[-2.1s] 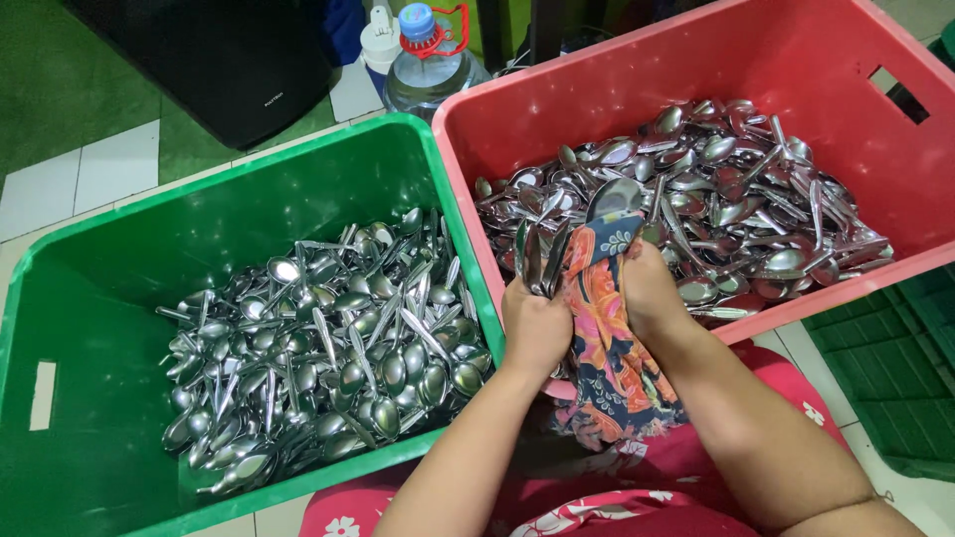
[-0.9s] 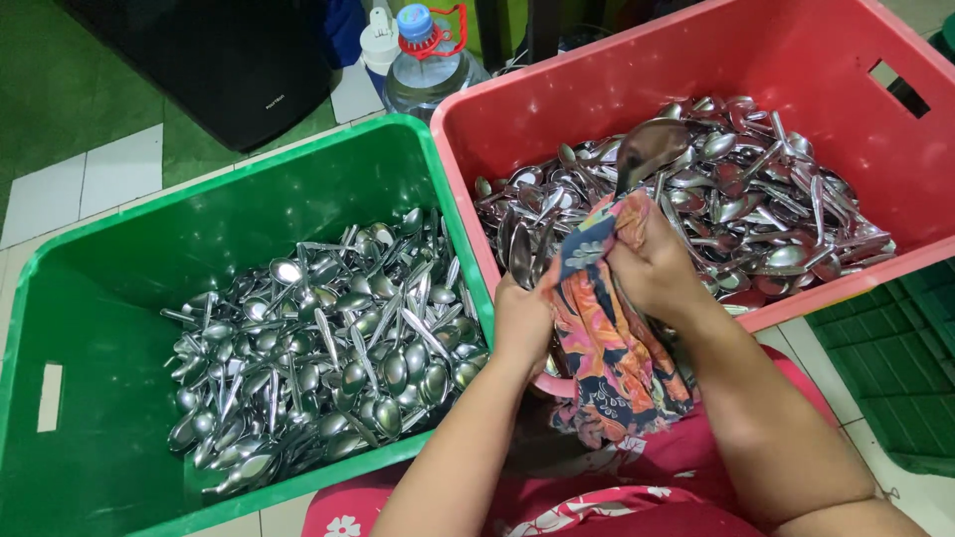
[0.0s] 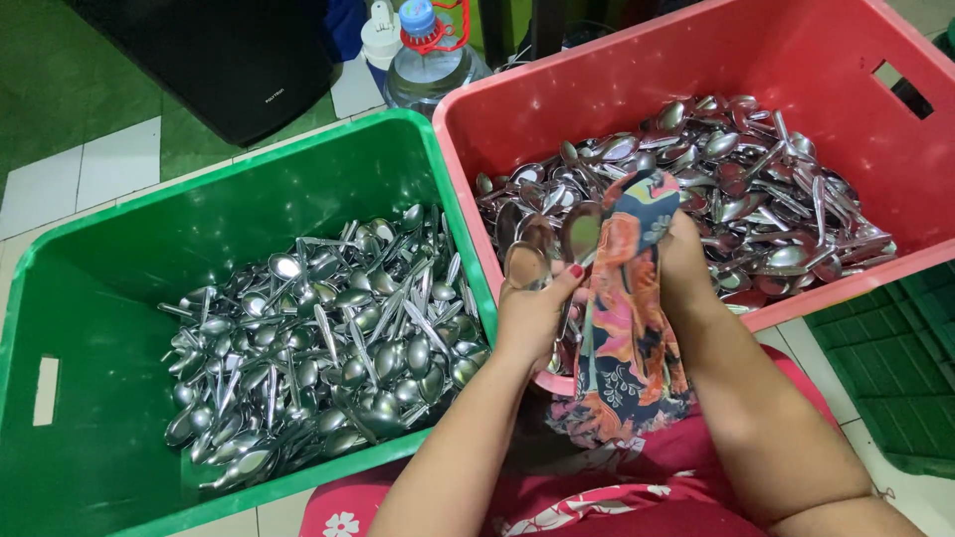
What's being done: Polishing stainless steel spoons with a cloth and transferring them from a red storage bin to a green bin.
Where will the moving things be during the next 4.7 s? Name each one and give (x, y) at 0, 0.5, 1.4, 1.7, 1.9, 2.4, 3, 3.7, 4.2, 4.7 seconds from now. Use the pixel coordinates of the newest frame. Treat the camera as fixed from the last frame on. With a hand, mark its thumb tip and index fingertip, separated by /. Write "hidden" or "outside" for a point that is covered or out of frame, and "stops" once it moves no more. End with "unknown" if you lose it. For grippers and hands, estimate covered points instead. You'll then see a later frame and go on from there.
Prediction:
floral cloth: (627, 316) (615, 320) (619, 314) (638, 315) (638, 318) (630, 339) (632, 317) (623, 323) (609, 330) (611, 339)
bunch of steel spoons: (540, 248) (552, 269) (551, 259) (568, 259) (567, 258) (587, 268) (557, 265) (541, 253) (532, 253) (523, 262)
steel spoon: (627, 188) hidden hidden hidden hidden hidden (672, 169) (657, 168) (631, 165) (496, 209)
left hand: (575, 273)/(564, 269) (565, 297)/(577, 268) (565, 287)/(568, 279) (579, 288)/(587, 268) (577, 288)/(582, 271) (581, 289)/(570, 291) (582, 284)/(577, 279) (579, 273)/(576, 284) (558, 268)/(558, 272) (556, 275)/(566, 255)
right hand: (652, 206)/(626, 204) (612, 225)/(602, 222) (629, 200)/(619, 192) (648, 201)/(646, 192) (655, 201)/(655, 196) (638, 220)/(631, 207) (654, 204)/(647, 205) (644, 219)/(638, 201) (594, 243)/(591, 226) (593, 253)/(586, 246)

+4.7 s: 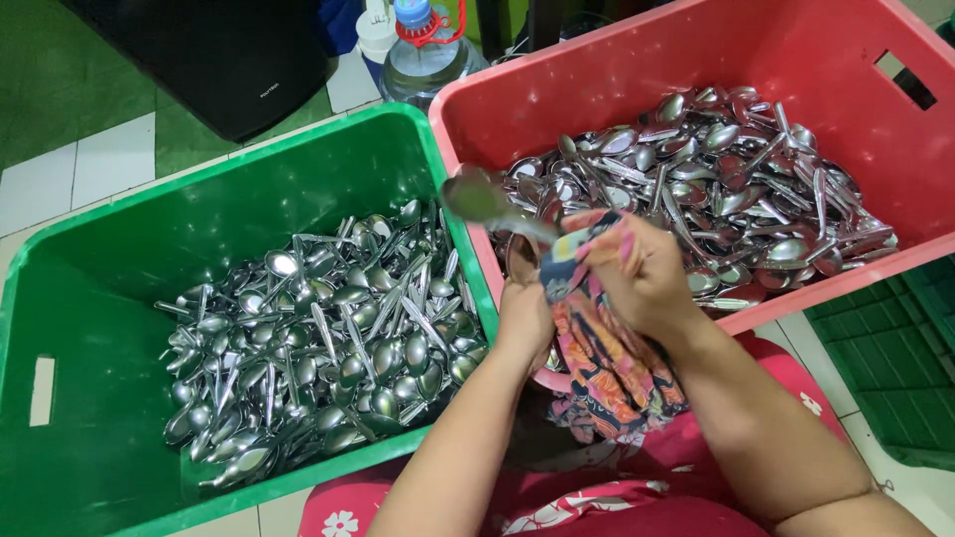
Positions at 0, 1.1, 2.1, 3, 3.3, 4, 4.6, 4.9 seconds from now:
floral cloth: (609, 337) (621, 317) (627, 312) (616, 338) (634, 312) (605, 329) (603, 330) (635, 310)
bunch of steel spoons: (521, 260) (557, 273) (564, 254) (576, 252) (557, 255) (525, 250) (528, 247) (554, 241)
steel spoon: hidden hidden hidden (620, 192) (671, 168) (640, 165) (462, 299) (376, 363)
left hand: (553, 272)/(563, 252) (572, 291)/(582, 266) (574, 285)/(584, 263) (579, 268)/(560, 289) (584, 276)/(569, 284) (551, 266)/(549, 267) (544, 263)/(562, 270) (566, 257)/(580, 264)
right hand: (590, 251)/(584, 243) (619, 217)/(605, 201) (620, 207)/(623, 185) (598, 236)/(586, 227) (669, 200)/(653, 200) (582, 245)/(572, 240) (587, 254)/(582, 226) (675, 195)/(656, 182)

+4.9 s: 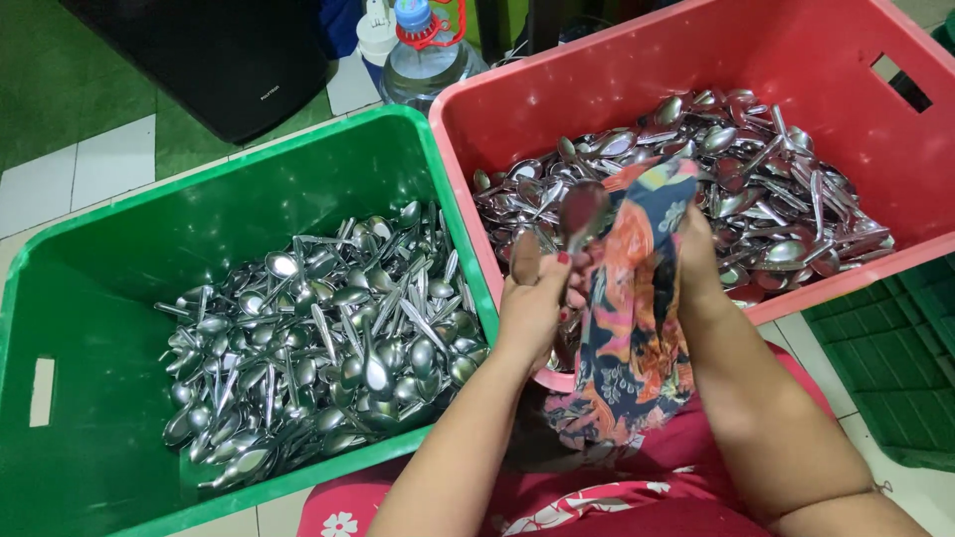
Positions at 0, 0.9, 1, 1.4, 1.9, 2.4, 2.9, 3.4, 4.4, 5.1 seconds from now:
floral cloth: (633, 310) (622, 321) (615, 321) (622, 317) (627, 318) (614, 322) (623, 319) (610, 325) (612, 324) (631, 311)
bunch of steel spoons: (552, 242) (563, 280) (563, 277) (561, 273) (575, 281) (554, 282) (528, 265) (517, 250) hidden hidden
steel spoon: hidden (618, 189) (606, 186) (611, 184) (617, 182) (622, 180) (654, 165) (599, 130) hidden hidden
steel spoon: hidden hidden hidden hidden hidden hidden hidden hidden (561, 351) (584, 309)
left hand: (564, 257)/(578, 264) (582, 279)/(589, 271) (582, 283)/(591, 274) (579, 285)/(590, 279) (579, 283)/(576, 294) (577, 277)/(575, 277) (583, 273)/(575, 281) (548, 279)/(539, 263) (587, 280)/(605, 271) (576, 281)/(595, 272)
right hand: (672, 196)/(654, 183) (615, 224)/(622, 198) (601, 237)/(606, 201) (613, 217)/(611, 196) (636, 210)/(639, 200) (603, 237)/(592, 235) (631, 219)/(623, 191) (601, 226)/(589, 211) (590, 242)/(586, 224) (626, 206)/(634, 175)

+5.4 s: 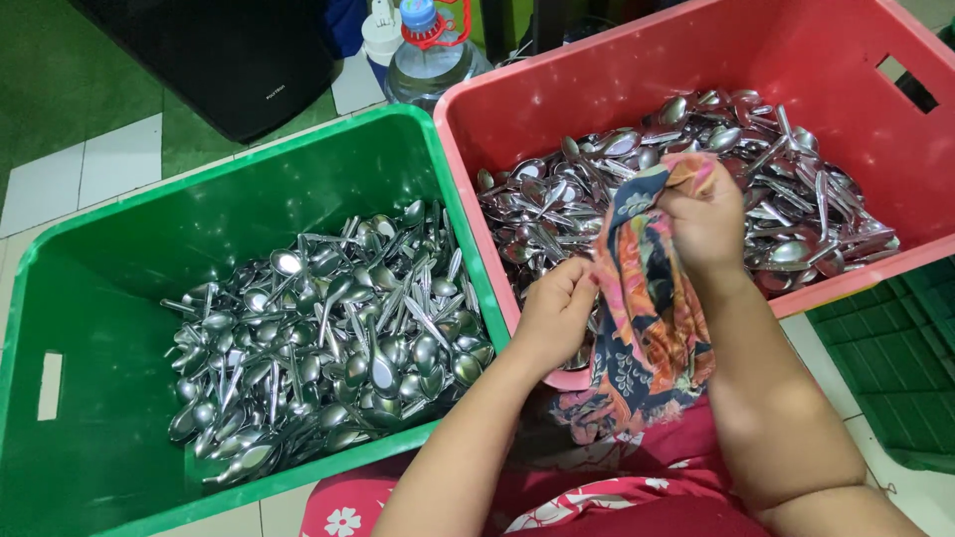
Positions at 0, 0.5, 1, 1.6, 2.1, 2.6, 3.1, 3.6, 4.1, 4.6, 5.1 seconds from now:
floral cloth: (651, 298) (655, 300) (620, 322) (638, 311) (620, 329) (609, 355) (669, 297) (671, 288) (769, 270) (727, 302) (718, 305)
steel spoon: (595, 290) (610, 263) (611, 176) (666, 159) (617, 119) (433, 214) (443, 332) stops
left hand: (593, 278)/(602, 283) (592, 279)/(593, 283) (574, 284)/(574, 264) (578, 264)/(594, 277) (571, 270)/(568, 279) (582, 295)/(599, 288) (615, 285)/(619, 256) (568, 224)/(542, 208) (569, 217)/(559, 207) (581, 248)/(580, 240) (593, 259)/(591, 259)
right hand: (653, 190)/(664, 161) (701, 188)/(721, 174) (614, 226)/(601, 215) (650, 193)/(644, 185) (599, 251)/(592, 229) (556, 273)/(546, 240) (681, 243)/(681, 214) (768, 291)/(762, 282) (891, 225)/(874, 232) (774, 212)/(753, 224) (749, 209)/(722, 213)

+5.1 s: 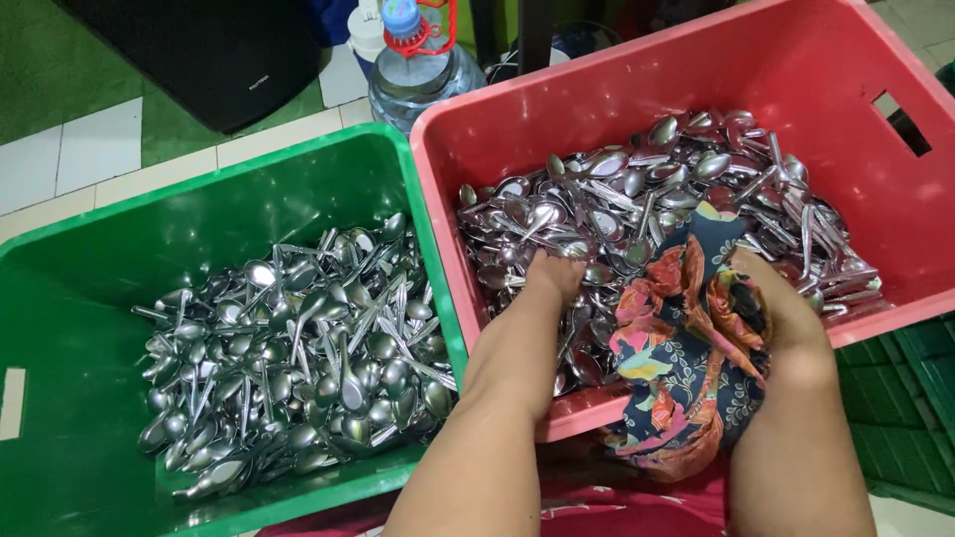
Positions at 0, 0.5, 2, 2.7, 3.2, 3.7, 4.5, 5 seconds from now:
floral cloth: (689, 343) (686, 355) (675, 346) (675, 347) (684, 313) (690, 313) (685, 317) (684, 318)
left hand: (574, 277)/(573, 276) (582, 335)/(570, 305) (556, 274)/(540, 274) (544, 280)/(535, 277) (508, 206)/(492, 209) (535, 228)/(510, 226) (567, 234)/(565, 221) (582, 252)/(585, 230)
right hand: (726, 249)/(700, 248) (704, 255)/(676, 248) (687, 240)/(662, 243) (688, 244)/(666, 242) (691, 240)/(668, 237) (762, 264)/(736, 256) (735, 232)/(711, 216) (735, 228)/(711, 211)

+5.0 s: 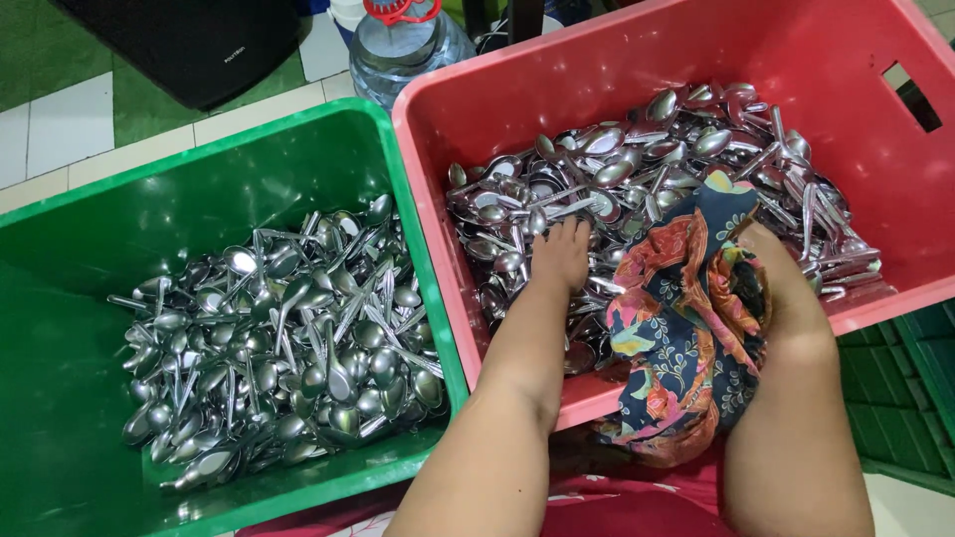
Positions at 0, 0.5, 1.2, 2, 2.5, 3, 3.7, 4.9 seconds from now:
left hand: (579, 250)/(582, 227) (577, 269)/(580, 248) (577, 257)/(573, 225) (576, 256)/(573, 240) (590, 291)/(593, 232) (586, 281)/(590, 242) (591, 294)/(598, 256) (588, 171)/(566, 162)
right hand: (742, 232)/(716, 212) (723, 231)/(691, 213) (720, 238)/(692, 219) (713, 234)/(687, 214) (718, 236)/(686, 208) (704, 234)/(676, 222) (705, 235)/(678, 220) (703, 227)/(680, 217)

